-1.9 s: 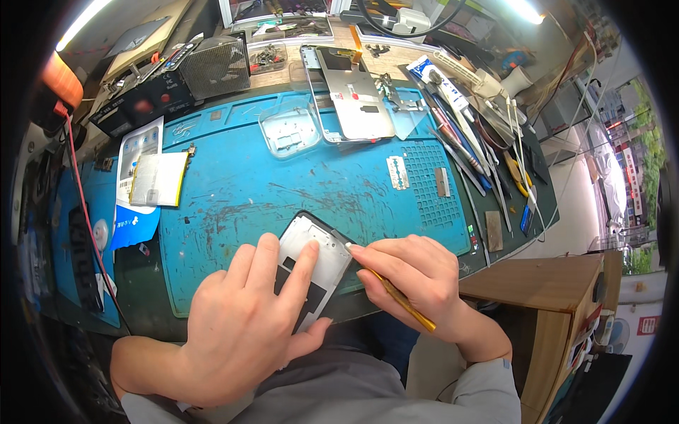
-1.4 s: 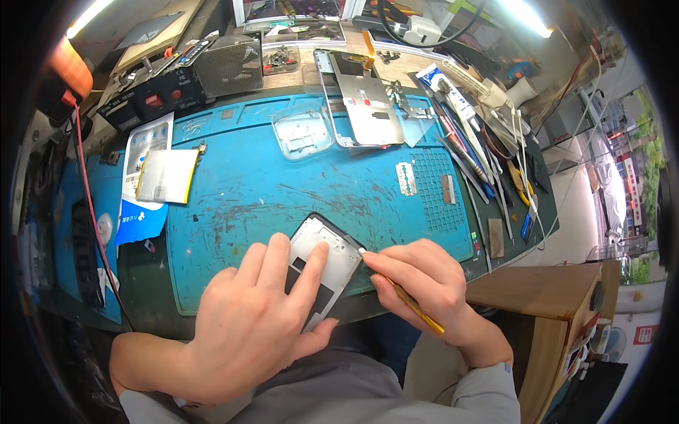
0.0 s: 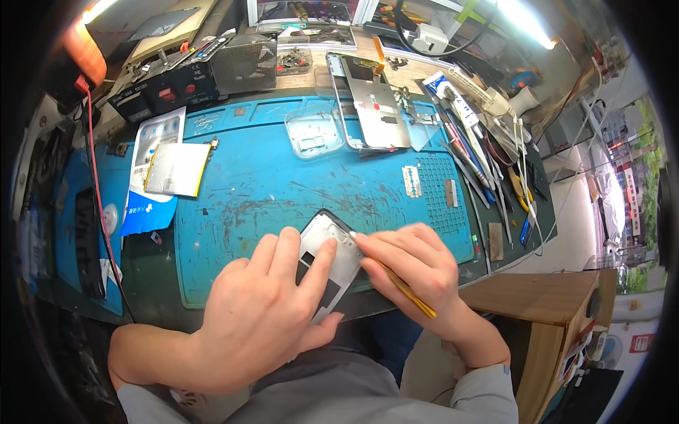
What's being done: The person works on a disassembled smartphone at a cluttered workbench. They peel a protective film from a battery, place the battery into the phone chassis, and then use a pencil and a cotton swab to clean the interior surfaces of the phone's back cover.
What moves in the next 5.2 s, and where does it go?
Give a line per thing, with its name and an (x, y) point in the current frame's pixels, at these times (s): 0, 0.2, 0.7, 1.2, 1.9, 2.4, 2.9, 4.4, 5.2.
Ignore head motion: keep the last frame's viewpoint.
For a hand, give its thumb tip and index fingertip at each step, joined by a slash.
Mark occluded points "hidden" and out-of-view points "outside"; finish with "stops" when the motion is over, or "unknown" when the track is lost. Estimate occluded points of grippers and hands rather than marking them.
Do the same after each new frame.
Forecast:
phone mid-frame, black and silver: (309, 286) (309, 286) (307, 280) (293, 263) (290, 260) (289, 260) (284, 259) stops
gold-handled craft knife: (389, 273) (377, 267) (394, 262) (424, 253) (426, 260) (409, 252) (426, 271) (418, 265) (415, 266)
left hand: (321, 317)/(328, 249) (320, 322)/(329, 249) (311, 321)/(331, 254) (274, 303)/(329, 259) (276, 300)/(322, 275) (284, 303)/(317, 277) (290, 300)/(308, 283) stops
right hand: (366, 262)/(363, 236) (357, 256)/(353, 229) (370, 254)/(365, 228) (397, 258)/(385, 240) (403, 263)/(387, 248) (390, 257)/(375, 236) (414, 274)/(398, 256) (407, 271)/(392, 252) (405, 271)/(389, 253)

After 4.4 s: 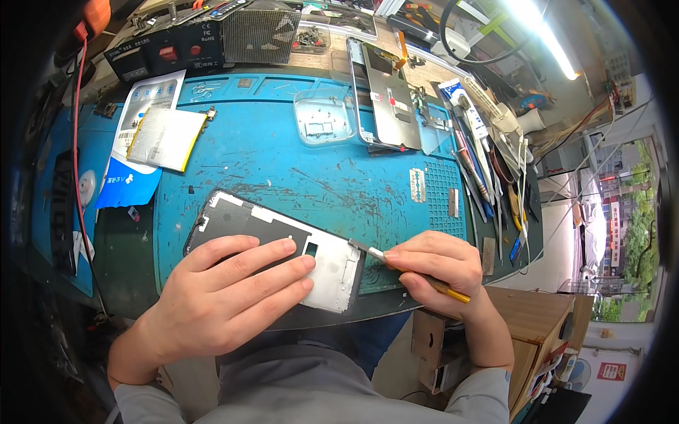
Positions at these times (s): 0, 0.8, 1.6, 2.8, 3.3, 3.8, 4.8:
phone mid-frame, black and silver: (273, 252) (273, 251) (275, 251) (273, 249) (275, 250) (260, 254) (270, 305)
gold-handled craft knife: (414, 272) (411, 274) (407, 273) (339, 245) (302, 220) (299, 205) (376, 267)
left hand: (277, 298)/(296, 281) (279, 298)/(298, 282) (279, 296)/(298, 280) (288, 298)/(311, 281) (287, 298)/(312, 281) (273, 292)/(289, 259) (252, 316)/(268, 297)
right hand: (401, 277)/(390, 257) (398, 277)/(386, 258) (386, 280)/(378, 256) (322, 248)/(301, 220) (285, 223)/(266, 201) (274, 210)/(260, 188) (359, 272)/(344, 246)

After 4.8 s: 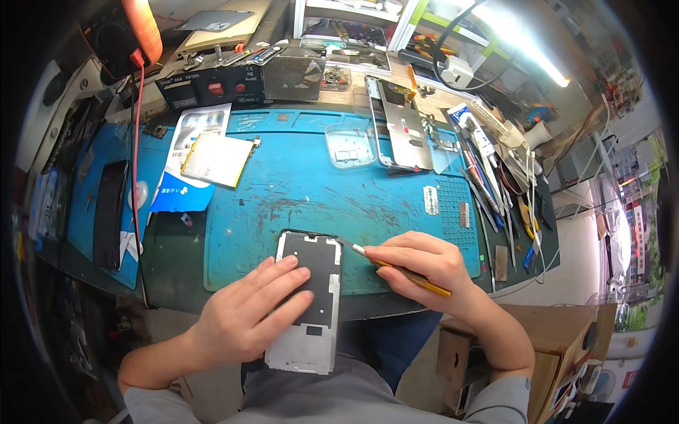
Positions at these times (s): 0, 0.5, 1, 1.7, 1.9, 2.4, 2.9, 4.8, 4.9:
phone mid-frame, black and silver: (304, 301) (307, 300) (309, 299) (308, 300) (308, 300) (308, 300) (290, 300) (298, 291) (298, 291)
gold-handled craft knife: (396, 268) (388, 258) (379, 248) (355, 254) (354, 253) (358, 253) (338, 241) (382, 273) (374, 271)
left hand: (287, 311)/(303, 293) (288, 314)/(309, 294) (291, 320)/(309, 294) (281, 326)/(309, 296) (281, 327)/(309, 295) (279, 326)/(308, 296) (253, 327)/(288, 298) (281, 326)/(294, 303) (282, 327)/(295, 303)
right hand: (382, 274)/(369, 250) (379, 273)/(364, 249) (372, 266)/(356, 242) (356, 271)/(336, 245) (355, 270)/(336, 244) (355, 266)/(334, 244) (338, 256)/(318, 236) (382, 279)/(366, 264) (370, 280)/(352, 265)

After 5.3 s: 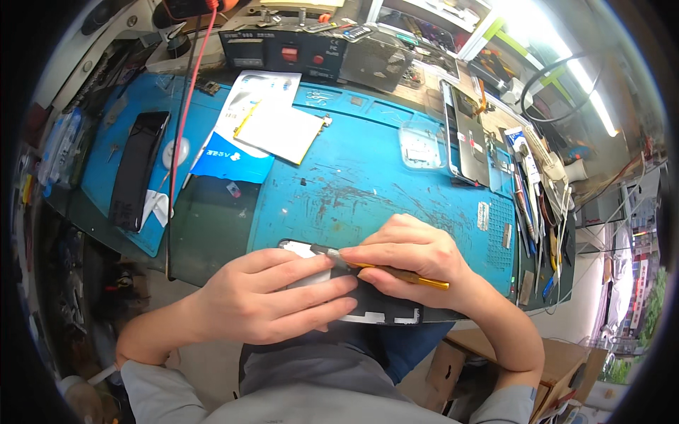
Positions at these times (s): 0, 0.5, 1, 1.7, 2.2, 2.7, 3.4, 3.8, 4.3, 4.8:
phone mid-frame, black and silver: (348, 286) (349, 286) (348, 285) (355, 227) (372, 232) (347, 280) (346, 278) (345, 279) (343, 277) (348, 255)
gold-handled craft knife: (386, 270) (359, 260) (358, 255) (502, 257) stops
white-gray toothbrush: hidden hidden hidden hidden hidden (455, 331) (419, 335) (427, 328) (509, 273) hidden
left hand: (326, 320)/(346, 300) (327, 312)/(345, 297) (326, 315)/(347, 299) (313, 257)/(338, 247) (342, 263)/(369, 208) (323, 312)/(384, 293) (346, 331)/(393, 303) (345, 330)/(392, 305) (340, 324)/(392, 306) (356, 279)/(373, 232)
right hand: (365, 274)/(348, 253) (343, 267)/(323, 246) (344, 263)/(325, 243) (529, 238)/(531, 228) (546, 160)/(547, 164) (463, 342)/(460, 326) (433, 350)/(426, 331) (444, 348)/(434, 327) (509, 312)/(517, 283) (529, 234)/(531, 233)

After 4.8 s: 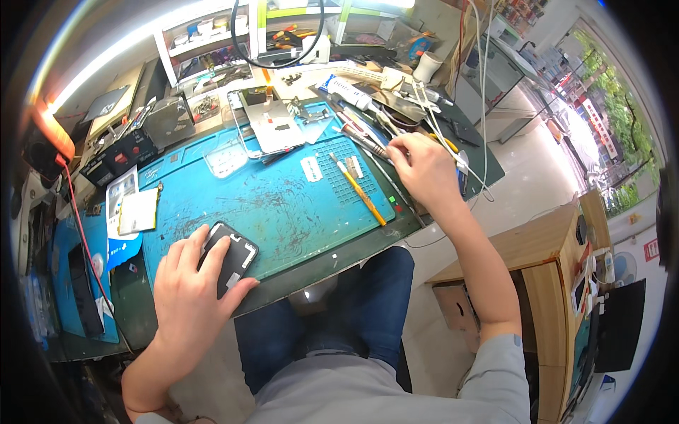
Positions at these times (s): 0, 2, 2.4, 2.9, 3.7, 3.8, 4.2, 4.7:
phone mid-frame, black and silver: (215, 270) (213, 279) (214, 281) (204, 271) stops
steel tweezers: hidden (424, 163) (450, 164) (362, 199) (309, 278) (304, 280) (303, 283) (309, 283)
left hand: (240, 286)/(221, 244) (240, 318)/(217, 266) (245, 311)/(210, 251) (220, 304)/(215, 232) (207, 307)/(215, 235) stops
right hand: (392, 150)/(395, 148) (428, 171)/(436, 170) (460, 167)/(456, 162) (335, 209)/(334, 201) (271, 275)/(258, 249) stops

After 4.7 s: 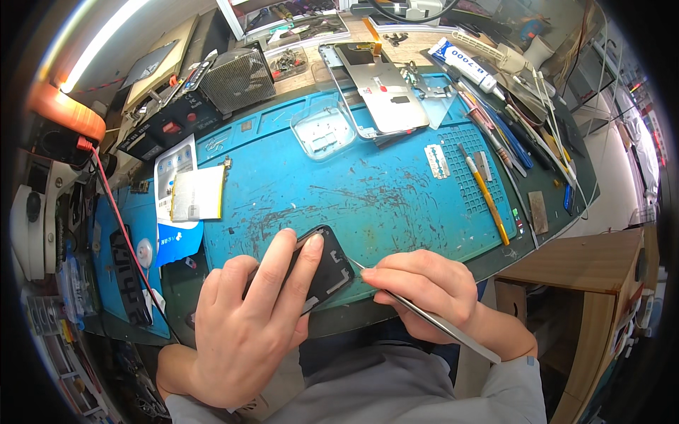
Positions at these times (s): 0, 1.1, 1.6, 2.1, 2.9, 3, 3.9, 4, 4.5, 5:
phone mid-frame, black and silver: (287, 284) hidden (289, 270) (281, 250) (326, 319) (325, 322) (323, 340) (315, 340) (296, 284) (287, 277)
white-gray toothbrush: hidden hidden hidden hidden (468, 294) (460, 303) (468, 276) (507, 221) (519, 181) (531, 221)
steel tweezers: (428, 314) (423, 325) (448, 246) (469, 224) stops
right hand: (374, 294)/(372, 272) (371, 301)/(370, 275) (446, 233)/(425, 199) (546, 158)/(550, 150) (501, 295)/(487, 292) (499, 297)/(486, 292) (511, 271)/(511, 257) (518, 256)/(521, 242) (540, 218)/(538, 196) (528, 244)/(533, 217)

